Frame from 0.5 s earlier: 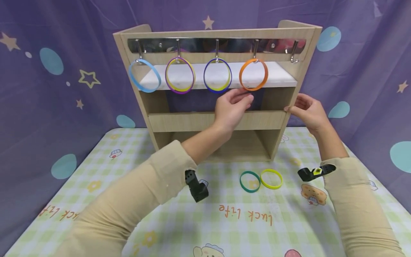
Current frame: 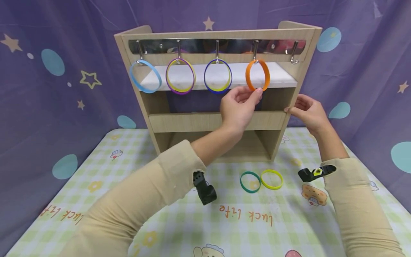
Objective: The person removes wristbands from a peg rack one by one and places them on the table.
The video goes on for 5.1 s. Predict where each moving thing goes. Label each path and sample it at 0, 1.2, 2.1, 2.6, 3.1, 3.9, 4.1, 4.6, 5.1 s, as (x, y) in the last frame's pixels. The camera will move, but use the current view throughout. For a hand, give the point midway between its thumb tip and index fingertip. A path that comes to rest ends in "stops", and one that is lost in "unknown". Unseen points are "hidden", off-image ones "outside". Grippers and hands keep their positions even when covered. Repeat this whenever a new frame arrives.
orange wristband: (258, 76) (273, 75) (273, 112) (266, 125) (257, 132) (241, 146) (237, 148) (233, 155) (228, 162)
left hand: (254, 90) (261, 84) (259, 109) (253, 119) (244, 126) (230, 142) (227, 144) (222, 150) (217, 157)

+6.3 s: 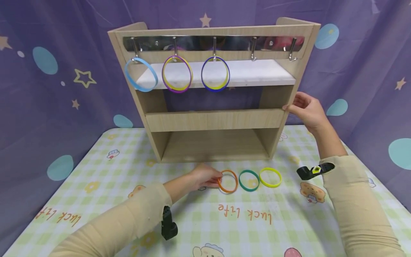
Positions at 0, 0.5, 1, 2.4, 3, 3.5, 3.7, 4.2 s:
left hand: (218, 178) (219, 178) (218, 178) (214, 152) (209, 132) (206, 122) (204, 116) (201, 106)

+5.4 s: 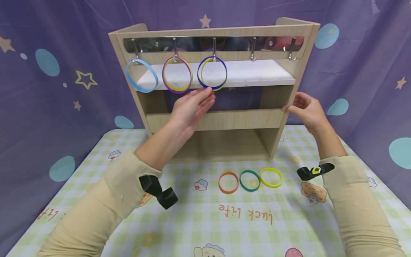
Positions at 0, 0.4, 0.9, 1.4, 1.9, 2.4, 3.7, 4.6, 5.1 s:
dark blue wristband: (213, 74) (217, 74) (220, 73) (222, 71) (224, 72) (245, 104) (236, 151) (221, 171) (217, 177)
left hand: (206, 89) (206, 87) (209, 84) (207, 78) (210, 79) (228, 99) (225, 141) (212, 161) (209, 167)

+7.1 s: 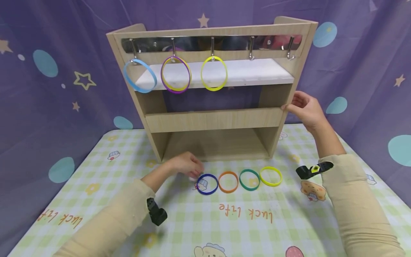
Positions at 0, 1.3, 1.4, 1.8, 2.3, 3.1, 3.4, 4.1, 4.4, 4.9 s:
yellow wristband: (214, 74) (214, 74) (214, 74) (214, 74) (215, 73) (218, 73) (219, 70) (218, 97) (214, 104) (203, 113)
left hand: (198, 169) (207, 122) (207, 117) (205, 99) (207, 93) (208, 84) (203, 77) (201, 93) (198, 100) (188, 112)

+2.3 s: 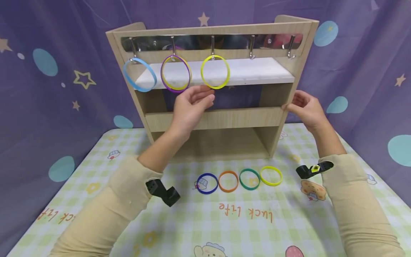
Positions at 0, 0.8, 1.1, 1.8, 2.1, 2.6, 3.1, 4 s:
yellow wristband: (215, 72) (219, 72) (219, 69) (218, 96) (214, 103) (203, 112) (199, 129) (194, 149)
left hand: (207, 92) (208, 83) (203, 76) (201, 92) (198, 100) (188, 111) (185, 128) (181, 148)

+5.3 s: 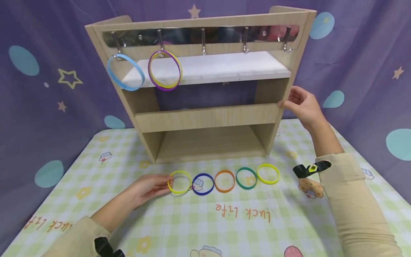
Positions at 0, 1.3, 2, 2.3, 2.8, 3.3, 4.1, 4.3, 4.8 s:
purple wristband: (164, 71) (164, 71) (164, 71) (164, 71) (164, 71) (164, 70) (160, 69) (160, 73) (163, 86)
left hand: (167, 178) (155, 157) (157, 116) (154, 97) (152, 88) (150, 83) (144, 79) (143, 80) (146, 89)

